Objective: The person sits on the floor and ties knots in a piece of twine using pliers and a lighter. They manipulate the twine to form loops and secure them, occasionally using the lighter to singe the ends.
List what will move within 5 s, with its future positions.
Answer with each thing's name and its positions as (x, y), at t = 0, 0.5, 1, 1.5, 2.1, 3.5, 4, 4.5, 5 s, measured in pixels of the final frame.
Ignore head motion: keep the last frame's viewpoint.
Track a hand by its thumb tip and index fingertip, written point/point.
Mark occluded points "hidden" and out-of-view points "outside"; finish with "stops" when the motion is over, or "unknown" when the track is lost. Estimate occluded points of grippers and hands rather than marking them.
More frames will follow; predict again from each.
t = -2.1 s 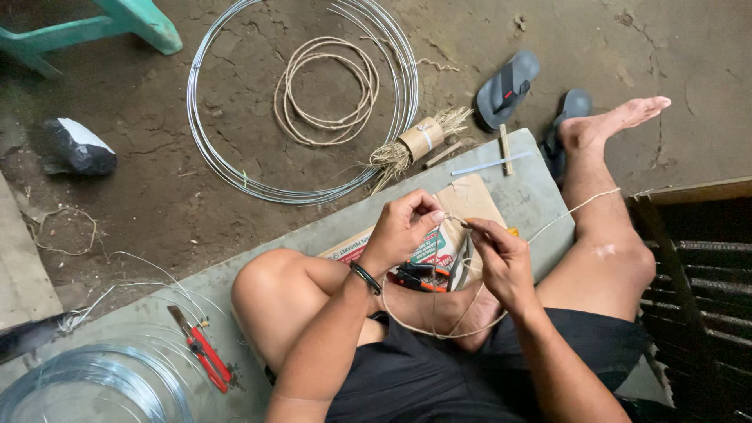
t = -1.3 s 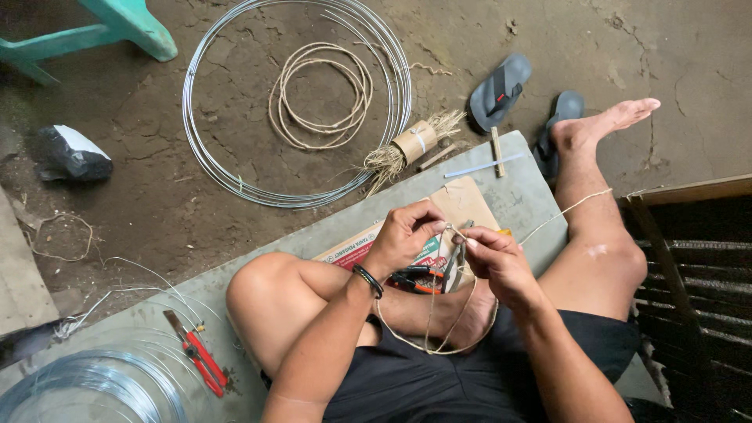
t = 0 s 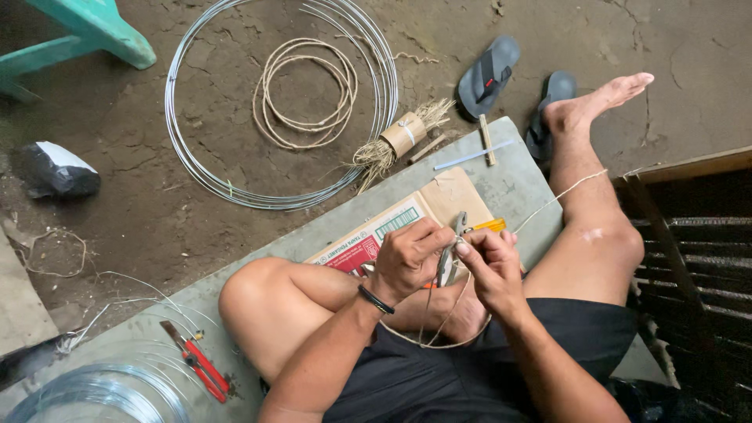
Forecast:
looped length of tan twine: (447, 288) (449, 294) (447, 296) (448, 297) (445, 288) (412, 247) (455, 258) (476, 254) (484, 259)
grey metal pliers: (450, 249) (450, 249) (450, 249) (450, 249) (450, 249) (463, 239) (484, 293) (524, 284) (544, 294)
left hand: (442, 244)/(453, 235) (452, 264)/(463, 247) (459, 257)/(465, 249) (448, 263)/(452, 259) (412, 249)/(418, 241) (364, 226)/(356, 224) (432, 252)/(428, 245) (485, 281)/(480, 273) (503, 297)/(498, 291)
right hand: (459, 247)/(462, 250) (482, 254)/(475, 263) (486, 258)/(484, 272) (484, 260)/(487, 275) (441, 235)/(442, 236) (480, 241)/(498, 200) (489, 305)/(484, 255) (508, 321)/(510, 267) (527, 323)/(526, 285)

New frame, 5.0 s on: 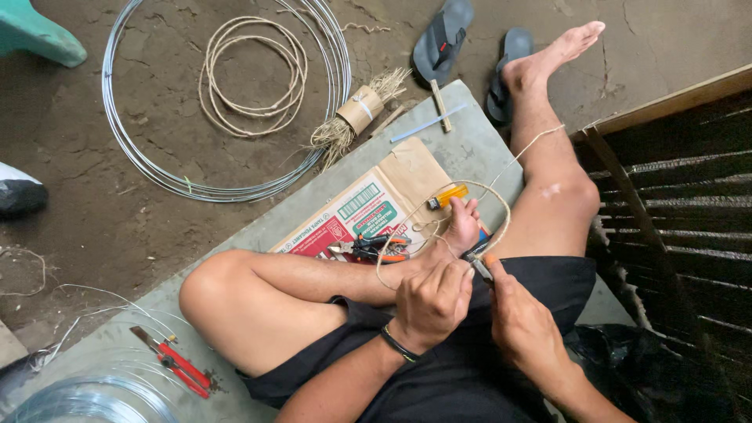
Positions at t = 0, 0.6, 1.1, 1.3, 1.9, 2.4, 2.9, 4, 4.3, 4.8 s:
looped length of tan twine: (449, 235) (462, 235) (484, 239) (485, 242) (484, 240) (458, 193) (458, 253) (473, 263) (476, 275) (490, 282)
grey metal pliers: (484, 273) (508, 286) (517, 288) (520, 284) (525, 279) (503, 270) (455, 257) (415, 272) (421, 278) (438, 276)
left hand: (470, 271)/(464, 266) (496, 280)/(489, 282) (502, 284)/(500, 279) (508, 283)/(506, 277) (509, 281)/(507, 276) (423, 237)/(416, 234) (386, 261)/(381, 262) (396, 275)/(389, 279) (402, 281)/(396, 284) (423, 283)/(419, 285)
right hand: (499, 294)/(495, 256) (495, 297)/(506, 286) (492, 294)/(508, 293) (494, 293)/(509, 291) (493, 285)/(508, 282) (481, 284)/(477, 266) (443, 271)/(435, 242) (400, 275)/(389, 246) (400, 275)/(394, 259) (415, 274)/(416, 273)

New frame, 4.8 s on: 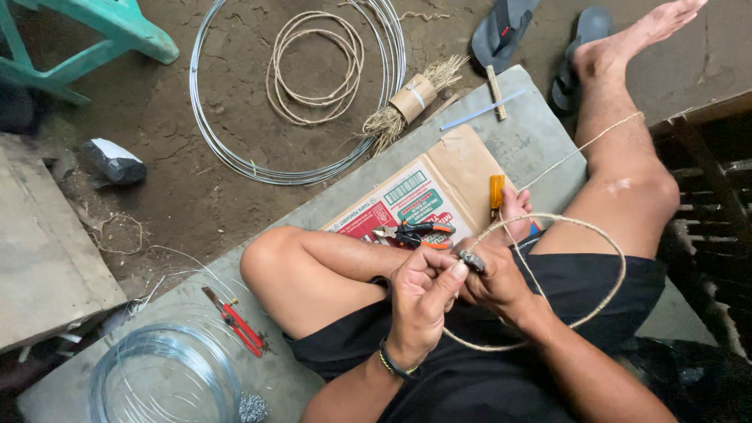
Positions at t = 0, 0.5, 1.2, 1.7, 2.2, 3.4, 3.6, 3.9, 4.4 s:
looped length of tan twine: (529, 273) (651, 340) (653, 341) (663, 338) (659, 339) (528, 196) (402, 143) (371, 138) (392, 154)
grey metal pliers: (474, 262) (613, 301) (615, 299) (626, 288) (619, 293) (565, 228) (539, 231) (487, 178) (418, 182)
left hand: (459, 268)/(455, 270) (593, 289)/(583, 295) (593, 288)/(585, 290) (594, 289)/(587, 290) (595, 293)/(586, 296) (454, 190)/(451, 192) (337, 153)/(337, 159) (297, 152)/(299, 155) (304, 150)/(307, 154)
right hand: (456, 262)/(456, 260) (590, 317)/(594, 319) (586, 311)/(589, 315) (601, 308)/(603, 293) (598, 310)/(605, 297) (557, 245)/(558, 205) (531, 230)/(533, 197) (488, 185)/(504, 169) (475, 187)/(483, 171)

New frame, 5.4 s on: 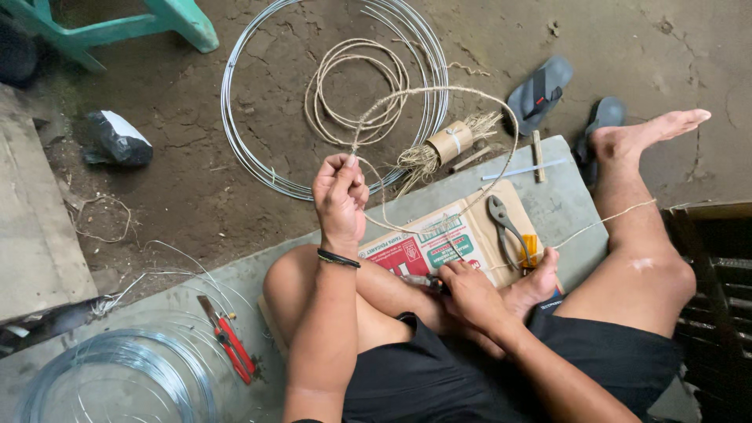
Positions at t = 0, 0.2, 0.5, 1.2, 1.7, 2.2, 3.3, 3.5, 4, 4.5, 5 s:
looped length of tan twine: (425, 165) (438, 165) (480, 197) (514, 229) (473, 201) (476, 204) (466, 196) (461, 200) (486, 244) (484, 206) (477, 223)
orange and black wire cutters: (432, 283) (455, 275) (443, 288) (438, 284) (468, 267) (495, 256) (502, 254) (506, 260) (504, 265) (511, 244) (493, 259)
left hand: (351, 162)/(351, 165) (360, 161)/(361, 165) (401, 179)/(399, 181) (443, 205)/(440, 206) (419, 186)/(416, 191) (425, 188)/(421, 192) (430, 191)/(434, 183) (426, 192)/(428, 171) (424, 182)/(428, 179) (436, 187)/(434, 188) (481, 230)/(485, 223)
right hand: (447, 292)/(441, 277) (450, 296)/(453, 265) (446, 278)/(422, 272) (448, 262)/(416, 265) (471, 262)/(456, 251) (476, 259)/(475, 256) (472, 263)/(480, 263) (474, 273)/(483, 271) (474, 278)/(487, 278) (482, 255)/(492, 271) (468, 272)/(481, 279)

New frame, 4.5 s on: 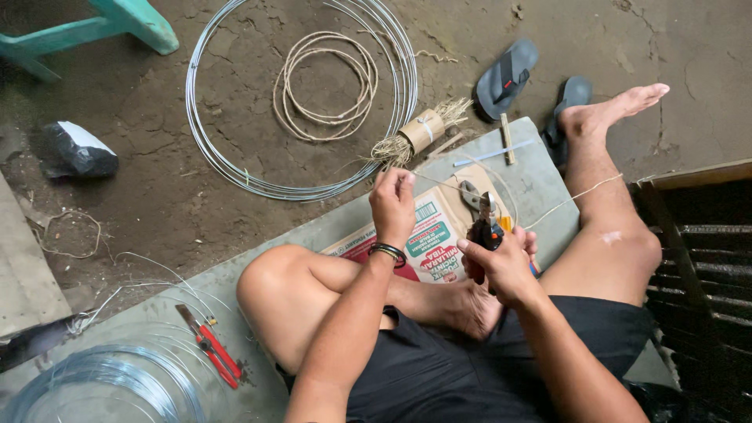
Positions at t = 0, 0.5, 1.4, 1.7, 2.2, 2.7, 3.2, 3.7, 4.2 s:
looped length of tan twine: (458, 194) (451, 211) (465, 212) (461, 213) (460, 216) (459, 217) (462, 218) (461, 222) (460, 224)
orange and black wire cutters: (486, 229) (471, 245) (463, 249) (460, 273) (463, 314) (473, 276) (483, 301) stops
left hand: (410, 177)/(408, 179) (455, 218)/(458, 211) (454, 216)/(447, 218) (453, 212)/(447, 214) (447, 211)/(445, 207) (446, 215)/(444, 213) (448, 222)/(446, 218) (452, 225)/(451, 221) (453, 228)/(451, 224)
right hand: (459, 243)/(470, 257) (447, 261)/(460, 266) (448, 259)/(464, 236) (455, 278)/(454, 261) (455, 299)/(440, 295) (468, 294)/(477, 260) (462, 245)/(482, 218) (467, 230)/(474, 220) (472, 220)/(478, 215)

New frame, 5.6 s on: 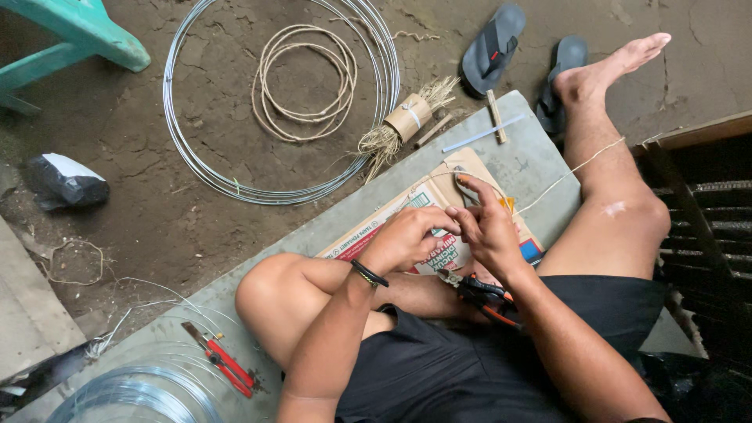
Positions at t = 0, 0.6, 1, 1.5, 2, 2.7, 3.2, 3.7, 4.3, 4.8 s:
orange and black wire cutters: (479, 296) (471, 292) (480, 277) (464, 259) (465, 255) (466, 266) (479, 251) (466, 266) (463, 274) (463, 274)
left hand: (439, 239)/(458, 228) (431, 238)/(450, 213) (432, 239)/(449, 212) (431, 242)/(452, 219) (432, 243)/(453, 219) (437, 251)/(458, 230) (420, 241)/(441, 195) (434, 254)/(436, 231) (413, 217)/(410, 208) (424, 207)/(424, 201)
right hand: (451, 212)/(462, 181) (481, 329)/(482, 278) (479, 300)/(485, 276) (459, 282)/(455, 258) (461, 275)/(461, 256) (454, 287)/(456, 278) (473, 275)/(475, 251) (471, 263)/(474, 238) (428, 215)/(425, 212) (441, 203)/(439, 207)

